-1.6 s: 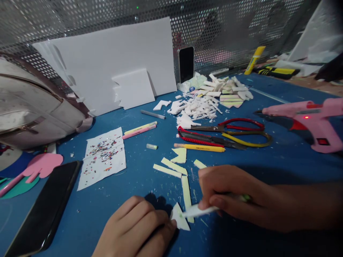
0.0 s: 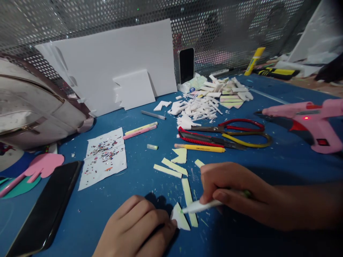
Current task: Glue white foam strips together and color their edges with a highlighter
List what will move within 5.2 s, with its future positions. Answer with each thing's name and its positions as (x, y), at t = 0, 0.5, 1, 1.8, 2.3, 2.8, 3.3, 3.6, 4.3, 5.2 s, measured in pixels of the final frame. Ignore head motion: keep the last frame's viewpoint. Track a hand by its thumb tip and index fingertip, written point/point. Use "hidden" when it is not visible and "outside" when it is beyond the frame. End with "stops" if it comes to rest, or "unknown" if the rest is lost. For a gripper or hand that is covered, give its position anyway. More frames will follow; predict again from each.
white marker with green end: (215, 202) (211, 197) (215, 208) (216, 216) (212, 205) (220, 225) (219, 225) (219, 221) (218, 208) (221, 207)
triangular foam piece with a hole: (180, 218) (180, 218) (180, 218) (179, 217) (182, 228) (182, 224) stops
right hand: (212, 193)/(218, 211) (211, 194)/(216, 208) (216, 206)/(213, 215) (216, 213)/(209, 217) (214, 208)/(209, 213) (220, 236)/(212, 228) (222, 242)/(211, 228) (221, 232)/(212, 225) (221, 212)/(217, 218) (223, 194)/(218, 209)

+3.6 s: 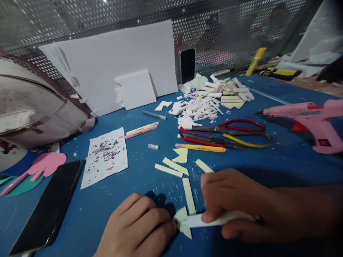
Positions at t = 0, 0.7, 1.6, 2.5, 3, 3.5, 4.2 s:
white marker with green end: (220, 219) (218, 207) (222, 206) (212, 177) (214, 174) (223, 178) (243, 232)
triangular foam piece with a hole: (182, 221) (183, 223) (183, 222) (183, 221) (180, 219) (178, 229) (185, 232)
left hand: (168, 233)/(178, 226) (168, 232)/(178, 224) (169, 233)/(179, 225) (165, 224)/(176, 218) (182, 232)/(176, 209) (168, 231)/(176, 202) (177, 247)/(179, 204)
right hand: (221, 229)/(212, 223) (222, 210)/(218, 216) (223, 192)/(218, 208) (212, 188)/(197, 186) (208, 182)/(200, 185) (215, 189)/(212, 191) (215, 243)/(226, 240)

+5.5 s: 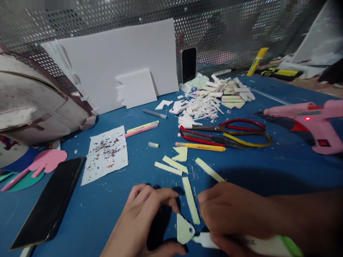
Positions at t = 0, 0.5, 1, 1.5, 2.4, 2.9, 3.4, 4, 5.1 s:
white marker with green end: (245, 243) (237, 228) (236, 225) (237, 234) (238, 231) (234, 226) (236, 224) (239, 238) (231, 232)
right hand: (211, 234)/(235, 239) (209, 224)/(232, 226) (211, 222)/(235, 225) (210, 231)/(232, 231) (212, 227)/(236, 229) (208, 221)/(232, 225) (209, 219)/(232, 222) (211, 237)/(228, 239) (207, 242)/(211, 239)

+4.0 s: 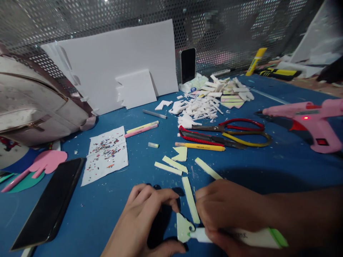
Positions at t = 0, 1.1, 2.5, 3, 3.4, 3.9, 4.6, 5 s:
white marker with green end: (238, 236) (231, 231) (229, 238) (234, 232) (234, 197) (218, 207) (212, 204) (210, 203)
triangular foam piece with a hole: (184, 228) (184, 229) (183, 228) (182, 227) (180, 222) (182, 224) stops
left hand: (191, 247)/(180, 199) (192, 248)/(180, 201) (193, 249)/(181, 204) (187, 244)/(179, 199) (170, 221)/(177, 192) (172, 228)/(171, 183) stops
right hand: (210, 236)/(228, 238) (206, 241)/(211, 238) outside/(213, 243) (215, 251)/(214, 236) (215, 202)/(197, 189) (180, 204)/(204, 208) (178, 200)/(196, 210) (178, 195)/(195, 206)

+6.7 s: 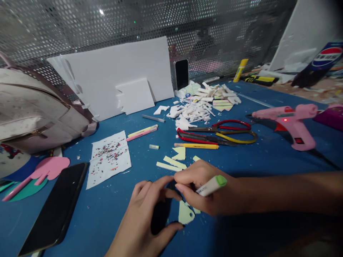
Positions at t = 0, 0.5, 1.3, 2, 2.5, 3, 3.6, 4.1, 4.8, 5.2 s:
white marker with green end: (206, 189) (205, 190) (205, 188) (205, 189) (205, 190) (207, 190) (208, 195) (209, 196) (209, 203) (225, 193)
triangular foam piece with a hole: (185, 214) (185, 214) (185, 214) (185, 214) (185, 214) (185, 214) (185, 214) (184, 215) (183, 216) (178, 203)
left hand: (176, 219)/(174, 179) (181, 221)/(174, 177) (178, 220)/(173, 178) (177, 220)/(175, 178) (179, 220)/(174, 178) (177, 221)/(175, 180) (177, 219)/(175, 178) (177, 220)/(174, 180) (177, 220)/(176, 179) (168, 208)/(170, 171)
right hand: (179, 188)/(194, 195) (179, 189)/(194, 194) (178, 187)/(194, 192) (179, 187)/(197, 194) (180, 189)/(195, 197) (181, 195)/(200, 197) (181, 199)/(200, 202) (180, 200)/(200, 201) (181, 206)/(195, 208) (191, 209)/(197, 204)

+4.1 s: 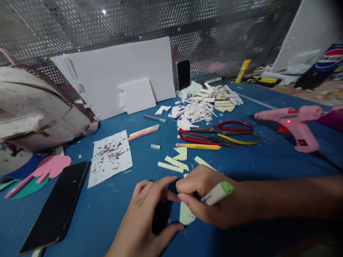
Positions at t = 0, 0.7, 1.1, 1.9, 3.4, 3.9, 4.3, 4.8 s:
white marker with green end: (212, 197) (211, 204) (228, 194) (261, 172) (240, 178) (233, 168) (230, 137) (233, 136)
triangular foam piece with a hole: (186, 216) (185, 217) (180, 203) (149, 174) (150, 180) stops
small translucent marker cap: (155, 146) (155, 146) (155, 146) (155, 146) (155, 146) (155, 146) (155, 146) (158, 153)
left hand: (179, 221)/(176, 180) (178, 220)/(178, 179) (170, 208)/(172, 171) (141, 174)/(144, 154) unknown
right hand: (182, 200)/(202, 202) (183, 206)/(197, 208) (193, 210)/(199, 205) (220, 172)/(230, 178) (213, 186)/(223, 190) (207, 177)/(214, 181) (213, 126)/(199, 139) (218, 125)/(212, 130)

